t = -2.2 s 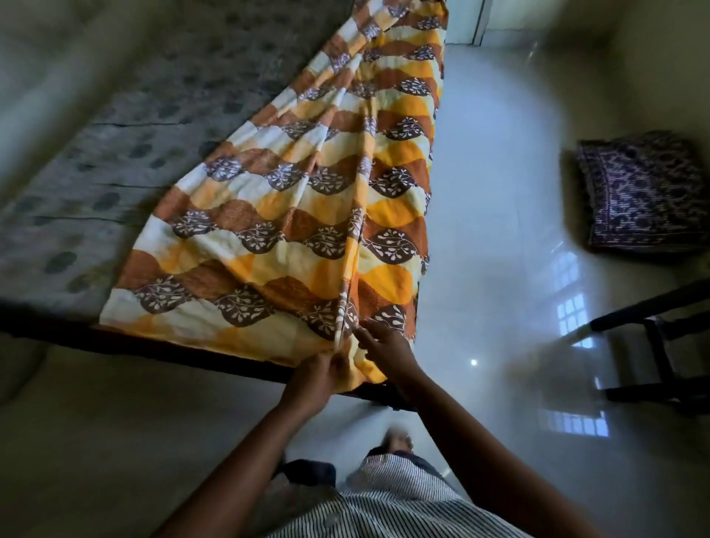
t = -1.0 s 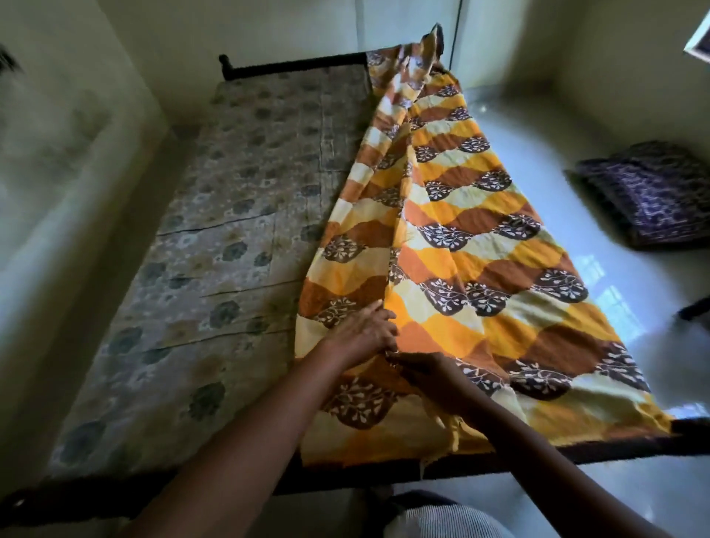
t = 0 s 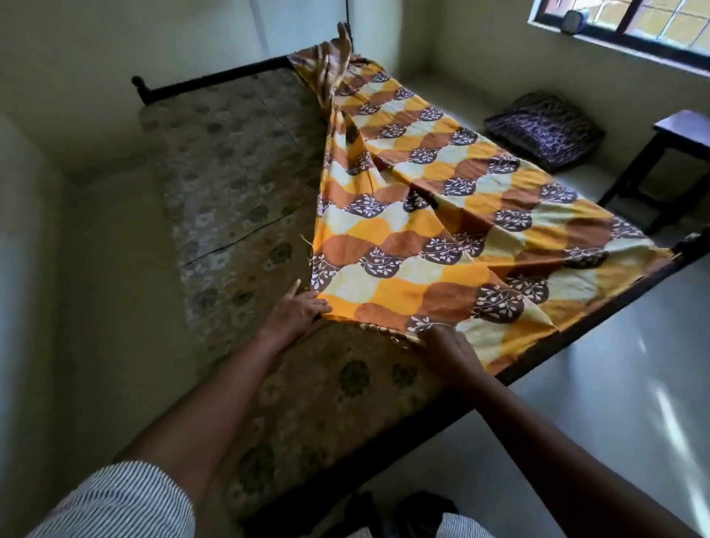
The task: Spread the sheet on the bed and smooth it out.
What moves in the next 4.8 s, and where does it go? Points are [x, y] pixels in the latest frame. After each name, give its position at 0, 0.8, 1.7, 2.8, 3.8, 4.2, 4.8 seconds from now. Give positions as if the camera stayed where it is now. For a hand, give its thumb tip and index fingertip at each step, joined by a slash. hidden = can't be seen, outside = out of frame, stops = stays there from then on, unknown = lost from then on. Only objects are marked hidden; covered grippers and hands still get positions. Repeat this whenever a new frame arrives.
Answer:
orange, brown and cream patterned bedsheet: [449, 211] [344, 271] [410, 243] [410, 243] [370, 208] [304, 195] [226, 197]
left hand: [321, 313]/[330, 302] [111, 442]/[135, 430] [94, 424]/[109, 403] [186, 212]/[197, 211] [222, 155]/[224, 161] [151, 176]/[155, 173] [92, 216]/[99, 215]
right hand: [411, 344]/[414, 347] [197, 484]/[215, 475] [153, 457]/[162, 441] [217, 223]/[224, 226] [214, 182]/[221, 185] [147, 210]/[152, 213] [96, 279]/[104, 284]

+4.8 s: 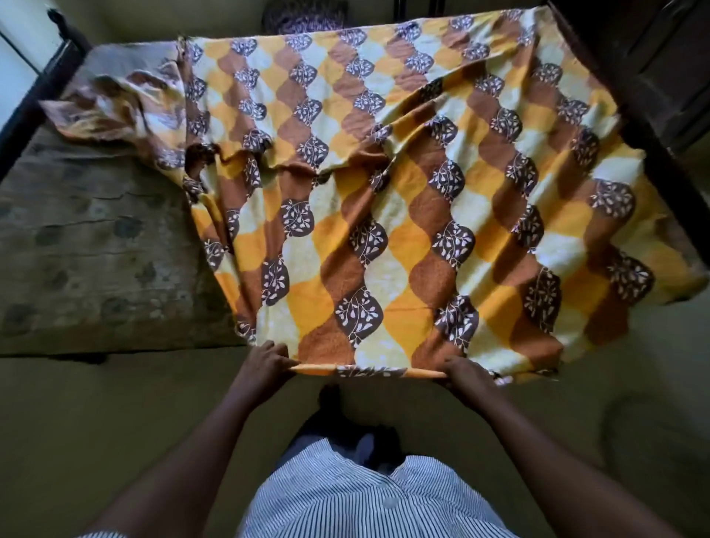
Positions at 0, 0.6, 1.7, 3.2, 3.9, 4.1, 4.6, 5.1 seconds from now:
orange, brown and cream patterned bedsheet: [405, 183] [329, 155] [238, 106] [166, 118] [170, 154] [161, 167] [118, 196] [124, 244]
left hand: [291, 391]/[298, 377] [198, 329]/[199, 319] [119, 209]/[119, 210] [97, 185]/[105, 192] [38, 254]/[54, 266] [10, 260]/[32, 275] outside outside
right hand: [435, 380]/[436, 377] [281, 298]/[280, 289] [164, 131]/[184, 134] [102, 208]/[96, 197] [127, 276]/[141, 308] [121, 266]/[156, 305] [102, 370]/[118, 379] [121, 443]/[147, 448]

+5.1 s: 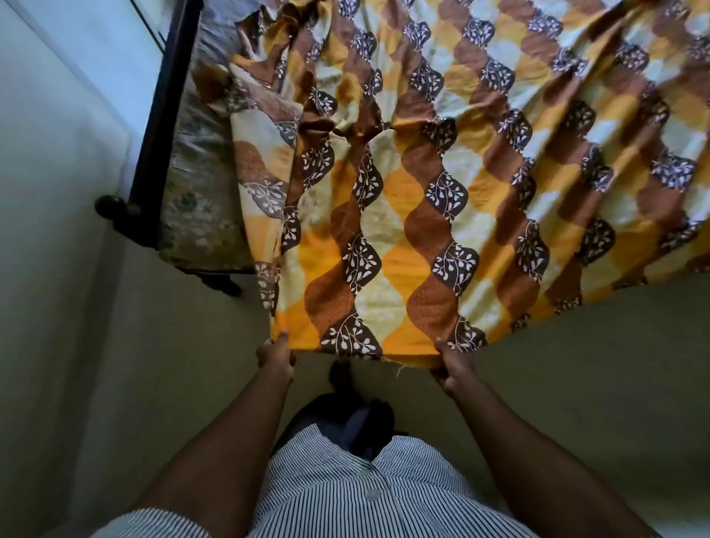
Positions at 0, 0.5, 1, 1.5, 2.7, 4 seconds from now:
orange, brown and cream patterned bedsheet: [466, 139] [465, 117] [465, 117] [342, 24] [274, 57] [207, 130]
left hand: [287, 332]/[288, 336] [278, 281]/[279, 279] [253, 186]/[256, 190] [220, 140]/[215, 155] [159, 193]/[158, 205] [12, 323]/[20, 324]
right hand: [433, 336]/[437, 345] [384, 281]/[380, 284] [311, 147]/[308, 151] [242, 152]/[234, 147] [187, 178]/[173, 179] [122, 234]/[116, 234]

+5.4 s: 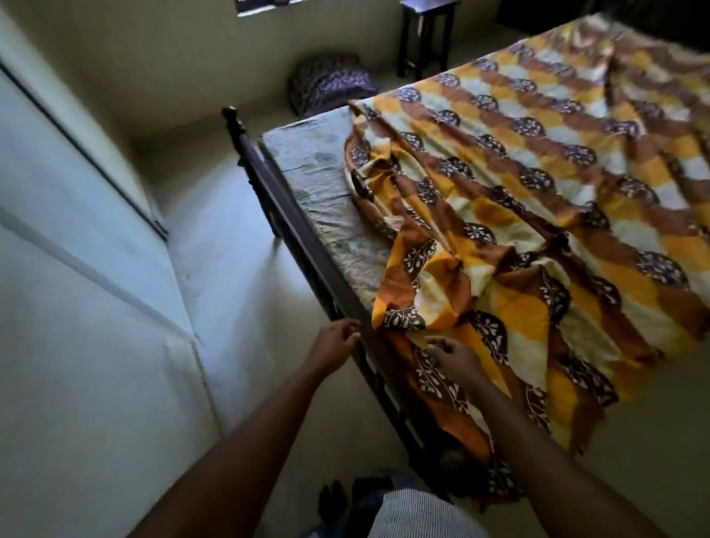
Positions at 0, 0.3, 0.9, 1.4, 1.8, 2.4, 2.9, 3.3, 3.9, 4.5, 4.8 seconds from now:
orange, brown and cream patterned bedsheet: [544, 200] [537, 171] [502, 140] [464, 109] [436, 97] [420, 75] [403, 57] [365, 42] [339, 39] [387, 41] [376, 37]
left hand: [355, 334]/[358, 323] [353, 283]/[360, 276] [386, 262]/[409, 243] [375, 199]/[387, 199] unknown
right hand: [430, 346]/[425, 340] [387, 301]/[395, 299] [403, 256]/[407, 264] [364, 243]/[395, 248] [352, 197]/[366, 188] [326, 140]/[331, 137] [300, 120]/[329, 123] [279, 115]/[286, 114] [261, 130]/[276, 130] [307, 111]/[314, 108] [305, 113]/[312, 117]

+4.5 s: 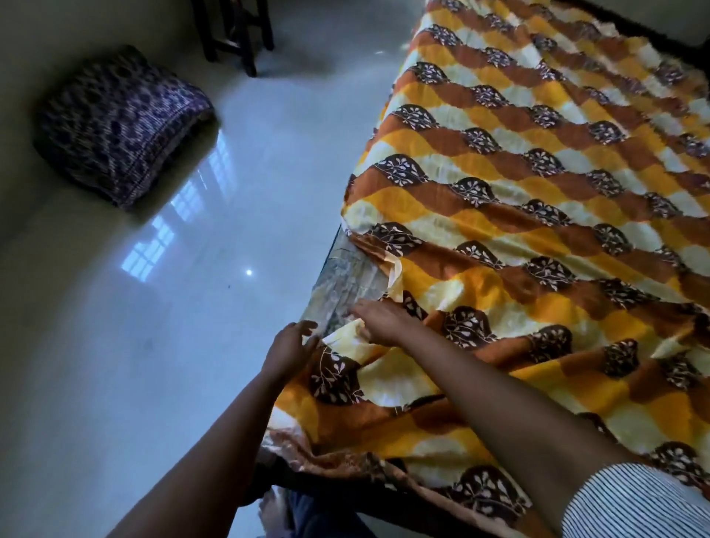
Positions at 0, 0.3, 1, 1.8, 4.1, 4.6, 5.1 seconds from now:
orange, brown and cream patterned bedsheet: [549, 205] [498, 188] [443, 158] [342, 218] hidden hidden [481, 363]
left hand: [317, 334]/[314, 325] [322, 323]/[317, 310] [250, 301]/[254, 307] [188, 345]/[174, 362] unknown
right hand: [358, 333]/[345, 308] [345, 332]/[342, 319] [283, 290]/[288, 278] [218, 302]/[218, 289] unknown

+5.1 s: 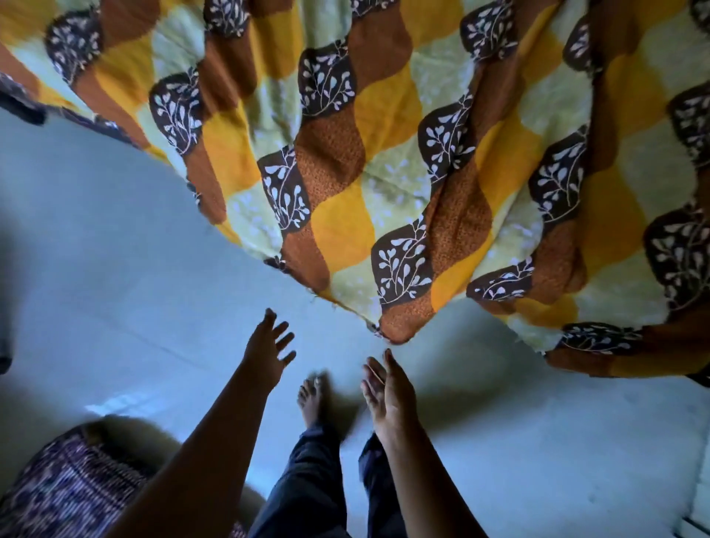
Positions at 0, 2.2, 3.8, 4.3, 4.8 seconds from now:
orange, brown and cream patterned bedsheet: [410, 133] [410, 133] hidden outside outside
left hand: [272, 306]/[286, 309] [81, 180]/[105, 188] unknown
right hand: [386, 352]/[372, 351] [135, 202]/[154, 211] unknown

